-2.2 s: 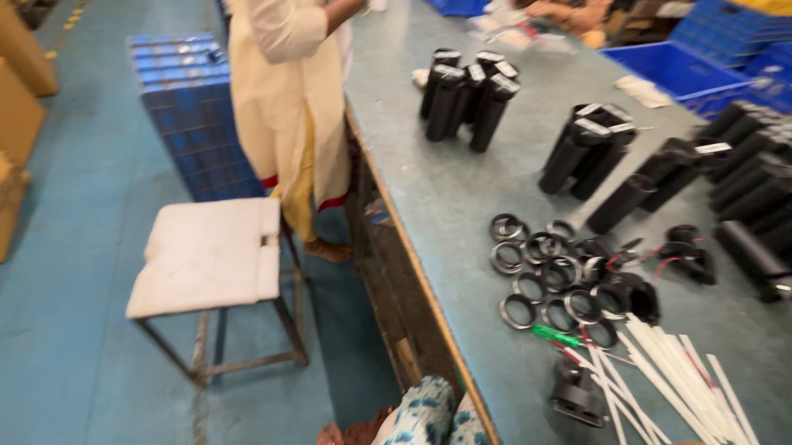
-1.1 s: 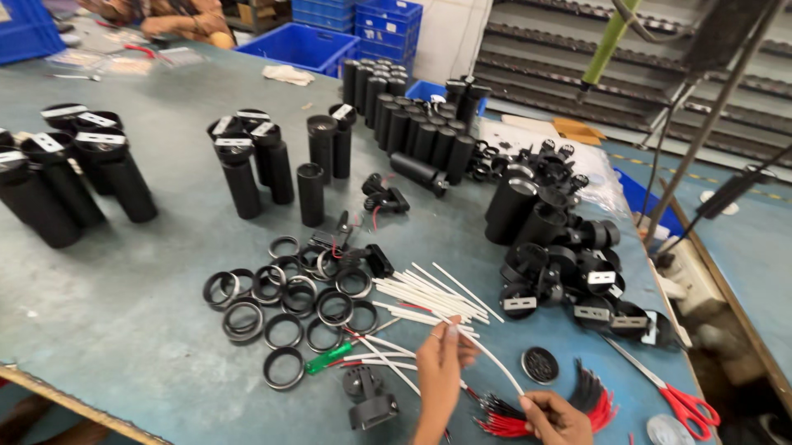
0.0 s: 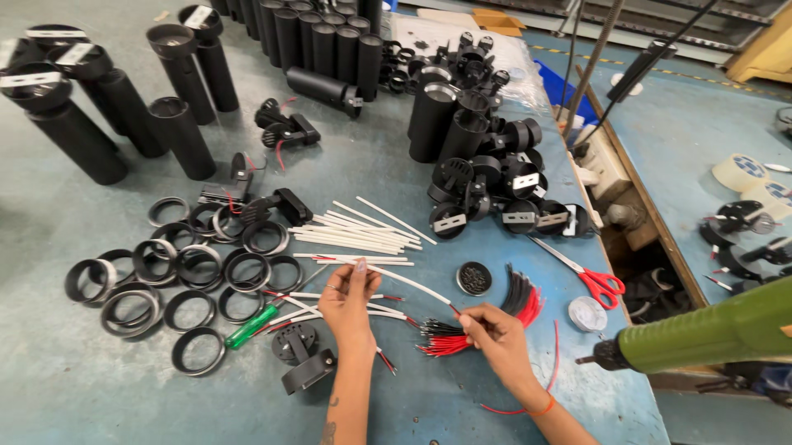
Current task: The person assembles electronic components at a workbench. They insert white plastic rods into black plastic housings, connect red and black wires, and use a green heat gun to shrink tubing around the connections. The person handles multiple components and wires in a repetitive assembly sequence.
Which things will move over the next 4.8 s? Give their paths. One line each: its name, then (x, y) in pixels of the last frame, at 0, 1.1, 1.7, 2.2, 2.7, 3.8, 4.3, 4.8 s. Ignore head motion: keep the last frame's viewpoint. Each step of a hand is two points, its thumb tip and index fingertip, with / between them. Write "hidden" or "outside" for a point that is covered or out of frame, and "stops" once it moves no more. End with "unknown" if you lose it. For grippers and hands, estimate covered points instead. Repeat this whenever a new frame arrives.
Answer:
white sleeve with red and black wires: (398, 278) (316, 280) (334, 289) stops
left hand: (361, 265)/(363, 266) (320, 271)/(251, 271) (155, 135)/(15, 86) (412, 267)/(408, 251) (266, 190)/(262, 192) (406, 274)/(407, 252) (458, 329)/(457, 317) (456, 318)/(448, 318)
right hand: (465, 320)/(459, 321) (454, 332)/(455, 324) (451, 324)/(454, 316) (444, 312)/(448, 308) unknown

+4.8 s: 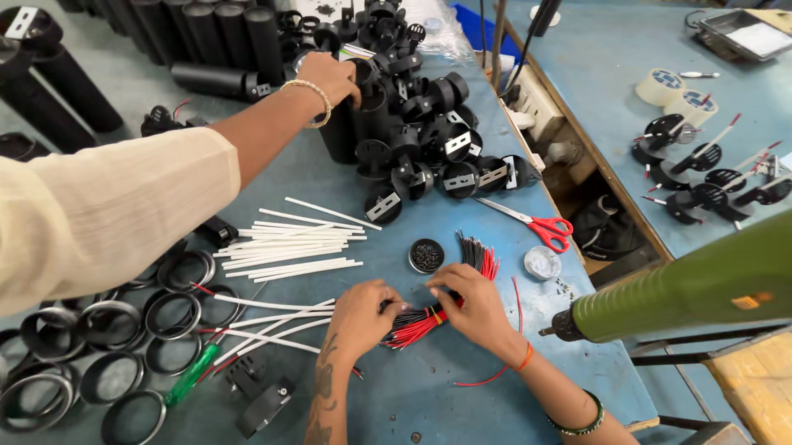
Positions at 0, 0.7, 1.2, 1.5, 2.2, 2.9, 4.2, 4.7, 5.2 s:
red and black wire pair: hidden hidden hidden hidden hidden hidden (360, 319) (400, 230) (432, 269)
left hand: (405, 306)/(398, 307) (401, 311)/(394, 304) (384, 325)/(394, 317) (389, 320)/(388, 316) (397, 307)/(400, 302) (404, 303)/(395, 302) (328, 289)/(320, 294) (304, 256)/(302, 260) (412, 281)/(406, 282)
right hand: (436, 293)/(431, 285) (417, 309)/(418, 302) (414, 312)/(415, 304) (413, 314)/(414, 306) (418, 314)/(418, 308) (410, 312)/(417, 298) unknown

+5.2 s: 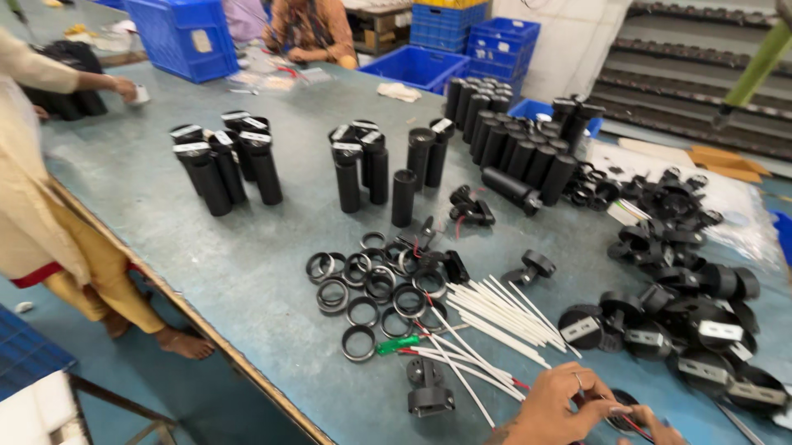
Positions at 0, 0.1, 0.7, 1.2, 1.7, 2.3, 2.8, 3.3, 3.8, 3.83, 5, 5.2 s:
white sleeve tube: hidden hidden (507, 336) (507, 336) (507, 336) (507, 336) (511, 348) (572, 361) (579, 386) (580, 381) (569, 372) (569, 372)
red and black wire pair: (631, 422) (636, 439) (615, 410) outside outside outside outside outside outside outside outside outside
left hand: (611, 407)/(603, 405) (618, 419)/(611, 418) (576, 376)/(566, 383) (607, 430)/(588, 427) (600, 417)/(613, 406) (517, 378)/(529, 348) (533, 373)/(530, 360) (559, 367)/(558, 358) (578, 379)/(561, 336) (581, 384)/(561, 336) (572, 380)/(527, 320) (574, 383)/(532, 321)
right hand: (595, 420)/(604, 407) (611, 432)/(622, 418) outside/(643, 434) outside/(612, 440) outside/(626, 437) outside/(623, 441) outside/(623, 442) outside/(624, 437) outside/(610, 437) outside/(610, 438) outside outside

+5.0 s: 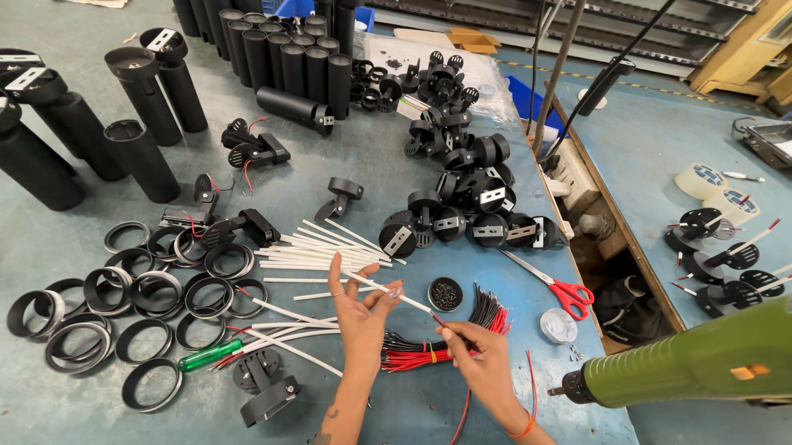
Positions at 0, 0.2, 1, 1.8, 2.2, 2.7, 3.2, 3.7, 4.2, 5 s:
white sleeve tube: (389, 292) (389, 292) (402, 301) (402, 299) (399, 297) (397, 295) (404, 298) (404, 298) (396, 294) (392, 294)
red and black wire pair: (468, 356) (468, 357) (475, 362) (475, 361) (473, 356) (472, 356) (471, 360) (470, 362) (451, 349) (436, 326)
left hand: (396, 293)/(340, 254) (398, 295)/(345, 253) (404, 299)/(376, 251) (418, 313)/(414, 285) (416, 309)/(412, 281) (413, 306)/(409, 279) (426, 318)/(423, 290) (430, 321)/(431, 296) (423, 313)/(424, 291) (422, 311)/(421, 291)
right hand: (447, 333)/(439, 331) (447, 333)/(439, 333) (457, 332)/(448, 345) (453, 330)/(445, 345) (452, 331)/(446, 339) (448, 334)/(444, 336) (443, 335)/(440, 334) (445, 336)/(445, 303) (442, 335)/(433, 325) (438, 335)/(430, 327)

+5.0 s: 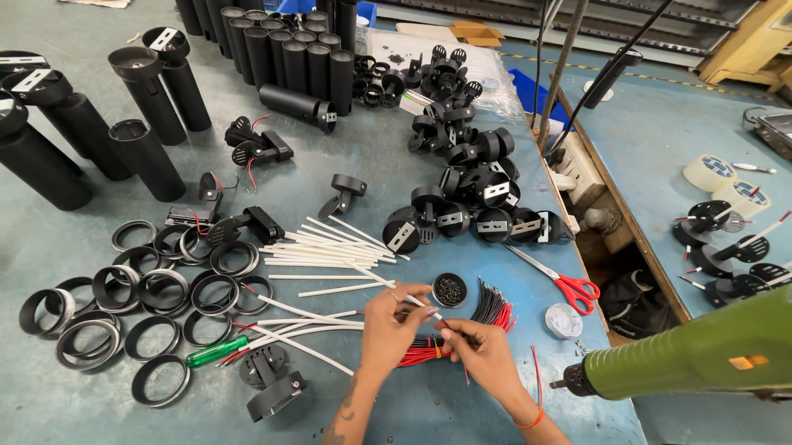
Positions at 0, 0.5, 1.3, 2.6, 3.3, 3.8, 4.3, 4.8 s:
white sleeve tube: (396, 290) (388, 287) (387, 286) (365, 328) (369, 332) (331, 329) (321, 332) hidden
red and black wire pair: (442, 321) (433, 312) (402, 293) (376, 331) (381, 335) (337, 328) (324, 332) hidden
white sleeve tube: (343, 289) (343, 289) (343, 289) (343, 289) (343, 289) (343, 289) (343, 289) (368, 295)
left hand: (427, 307)/(426, 287) (425, 307)/(424, 289) (425, 306)/(422, 288) (390, 332)/(372, 301) (403, 340)/(384, 307) (374, 331)/(341, 304) (366, 313)/(346, 289) (371, 310)/(365, 279)
right hand: (444, 331)/(436, 323) (447, 333)/(440, 322) (445, 332)/(440, 328) (441, 352)/(438, 337) (436, 358)/(434, 355) (439, 355)/(439, 350) (444, 353)/(445, 339) (439, 355)/(438, 343)

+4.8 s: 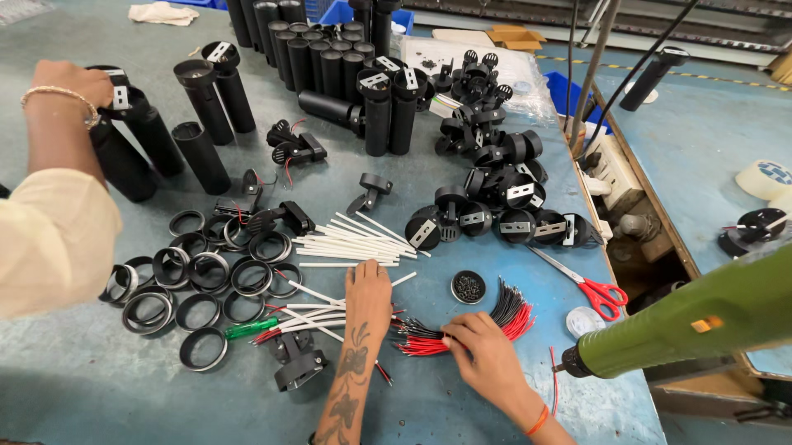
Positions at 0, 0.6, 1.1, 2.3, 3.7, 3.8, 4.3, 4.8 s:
white sleeve tube: (386, 287) (412, 252) (415, 277) (420, 286) (438, 311) (439, 312) (436, 300) (386, 272)
single red wire: hidden hidden hidden hidden hidden hidden (435, 324) (416, 298)
left hand: (386, 299)/(381, 270) (403, 268)/(410, 245) (424, 286)/(424, 284) (429, 301)/(423, 299) (439, 321)/(441, 314) (440, 321)/(441, 316) (434, 307)/(433, 305) (393, 272)/(398, 266)
right hand: (445, 342)/(444, 330) (429, 346)/(429, 331) (445, 327)/(448, 326) (432, 351)/(428, 342) (447, 330)/(463, 288) (447, 329)/(464, 284) (439, 334)/(446, 318) (435, 333)/(442, 323)

